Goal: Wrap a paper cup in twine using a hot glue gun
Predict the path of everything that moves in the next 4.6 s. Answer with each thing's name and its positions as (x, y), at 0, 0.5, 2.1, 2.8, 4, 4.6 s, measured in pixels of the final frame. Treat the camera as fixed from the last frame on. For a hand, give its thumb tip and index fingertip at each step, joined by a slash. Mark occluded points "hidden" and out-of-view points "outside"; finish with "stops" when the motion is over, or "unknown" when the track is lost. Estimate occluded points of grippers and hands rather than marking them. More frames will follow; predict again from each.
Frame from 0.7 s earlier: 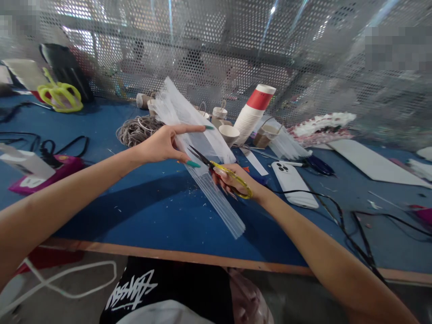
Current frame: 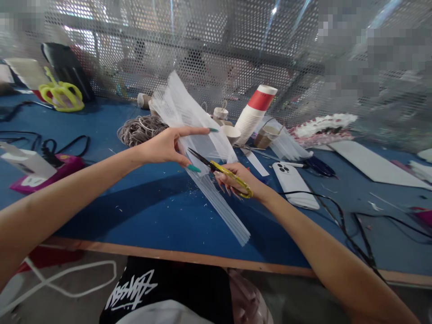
yellow and red scissors: (221, 173) (221, 174) (222, 150) (217, 159) (221, 163) (218, 165)
white mesh sheet: (192, 120) (194, 117) (185, 129) (189, 131) (192, 135) (189, 132)
narrow white mesh strip: (222, 206) (217, 213) (211, 169) (220, 177) (221, 179) (216, 181)
left hand: (195, 167)/(211, 133) (196, 171)/(213, 135) (178, 121)/(180, 107) (173, 136)/(174, 143) (178, 158)/(177, 143) (174, 164)/(186, 134)
right hand: (212, 174)/(222, 183) (211, 175)/(222, 184) (219, 139)/(217, 163) (209, 150)/(217, 170) (212, 158)/(221, 176) (208, 161)/(217, 177)

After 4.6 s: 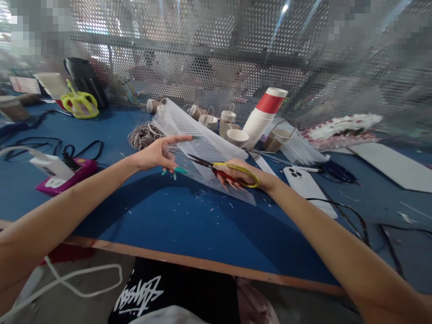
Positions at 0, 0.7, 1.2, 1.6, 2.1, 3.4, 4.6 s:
yellow and red scissors: (225, 170) (220, 171) (218, 173) (217, 174) (215, 175) (218, 176) (216, 167)
white mesh sheet: (196, 137) (198, 133) (198, 131) (198, 131) (199, 130) (205, 130) (208, 124)
narrow white mesh strip: (223, 186) (226, 192) (225, 195) (228, 200) (228, 204) (232, 205) (241, 209)
left hand: (181, 169)/(192, 139) (181, 175)/(199, 142) (182, 178)/(202, 145) (184, 179)/(204, 147) (186, 182)/(206, 150) (186, 165)/(199, 148) (195, 156)/(187, 125)
right hand: (214, 166)/(224, 182) (207, 177)/(220, 183) (207, 176)/(217, 184) (205, 175)/(216, 184) (203, 178)/(214, 185) (202, 179)/(217, 185) (208, 161)/(217, 175)

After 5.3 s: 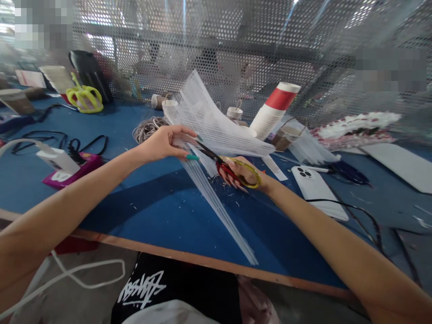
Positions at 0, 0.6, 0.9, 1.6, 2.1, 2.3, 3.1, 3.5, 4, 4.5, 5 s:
yellow and red scissors: (229, 167) (233, 160) (234, 160) (240, 167) (228, 173) (226, 173) (222, 171) (222, 172) (222, 170) stops
white mesh sheet: (213, 124) (210, 123) (208, 123) (214, 117) (217, 114) (218, 114) (218, 113) (220, 113) (223, 114) (228, 112) (228, 113)
narrow white mesh strip: (221, 210) (233, 191) (224, 182) (222, 214) (229, 232) (230, 232) (238, 219) (238, 220) (231, 217) (231, 229) (228, 232)
left hand: (193, 155)/(196, 138) (190, 145)/(188, 130) (190, 146)/(189, 127) (187, 168)/(206, 132) (194, 178)/(216, 142) (194, 180)/(218, 143) (196, 177)/(214, 139) (197, 178)/(216, 140) (196, 178)/(214, 142) (195, 182)/(217, 145) (194, 184)/(214, 147)
right hand: (225, 160)/(227, 179) (234, 148)/(227, 172) (234, 147)/(228, 173) (237, 162)/(233, 179) (215, 169)/(222, 181) (213, 171)/(222, 182) (220, 166)/(217, 178) (216, 168)/(220, 177) (207, 166)/(226, 179) (218, 167)/(221, 180) (217, 165)/(225, 180)

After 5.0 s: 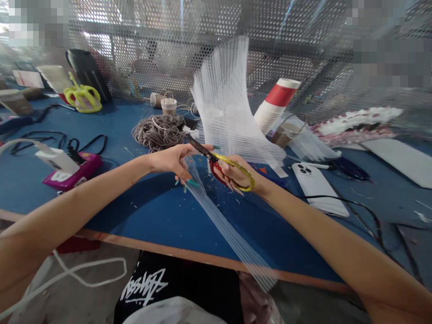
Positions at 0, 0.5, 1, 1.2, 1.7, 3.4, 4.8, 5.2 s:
yellow and red scissors: (221, 166) (223, 164) (223, 163) (218, 164) (237, 158) (196, 146) stops
white mesh sheet: (227, 110) (226, 110) (239, 102) (247, 102) (215, 111) hidden (210, 106) (210, 106)
narrow white mesh strip: (229, 229) (229, 232) (231, 235) (234, 237) (230, 186) (178, 85) (265, 184) (220, 183)
twine-wrapped paper cup: hidden hidden hidden hidden (252, 131) hidden (237, 131) (234, 137)
left hand: (194, 182)/(214, 145) (192, 183)/(215, 146) (193, 188)/(214, 155) (193, 192)/(217, 161) (196, 131)/(203, 96) (159, 73)/(147, 57) (208, 156)/(213, 147) (187, 149)/(191, 143)
right hand: (217, 163)/(225, 177) (223, 159)/(224, 176) (228, 149)/(223, 176) (218, 148)/(221, 174) (237, 151)/(230, 170) unknown

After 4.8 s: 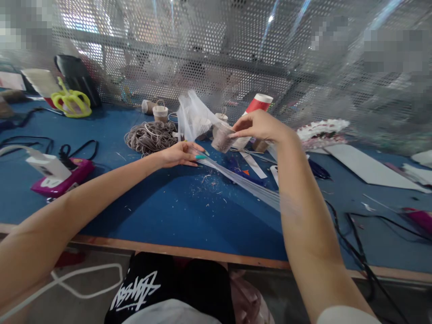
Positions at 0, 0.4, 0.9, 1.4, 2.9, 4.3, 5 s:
narrow white mesh strip: (246, 184) (209, 184) (231, 166) (241, 188) (221, 198) stops
twine-wrapped paper cup: (222, 138) (220, 143) (197, 154) (200, 154) (200, 155) (191, 155) (193, 155)
blue hot glue gun: (244, 174) (244, 174) (244, 174) (244, 174) (244, 174) (237, 163) (227, 168)
left hand: (198, 160)/(202, 152) (178, 154)/(182, 148) (185, 148)/(183, 142) (189, 161)/(188, 156) (189, 169)/(192, 147) (197, 164)/(188, 148) (199, 166)/(192, 149)
right hand: (227, 137)/(231, 135) (225, 140)/(227, 135) (208, 153)/(204, 148) (215, 169)/(224, 155) (191, 177)/(206, 181) (223, 169)/(228, 169) (216, 171)/(227, 176)

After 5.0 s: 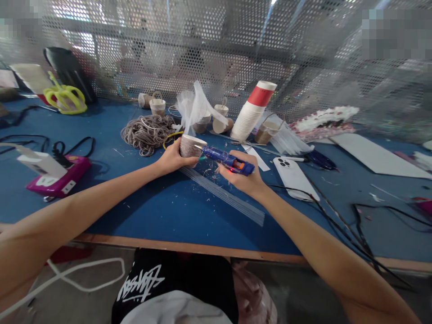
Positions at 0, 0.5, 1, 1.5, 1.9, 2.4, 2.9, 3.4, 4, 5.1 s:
right hand: (217, 164)/(228, 170) (218, 163)/(231, 169) (221, 164)/(233, 169) (221, 165)/(232, 170) (221, 167)/(233, 170) (221, 168)/(233, 170) (223, 164)/(235, 167) (220, 168)/(232, 169) (220, 168)/(232, 169) (225, 162)/(237, 166)

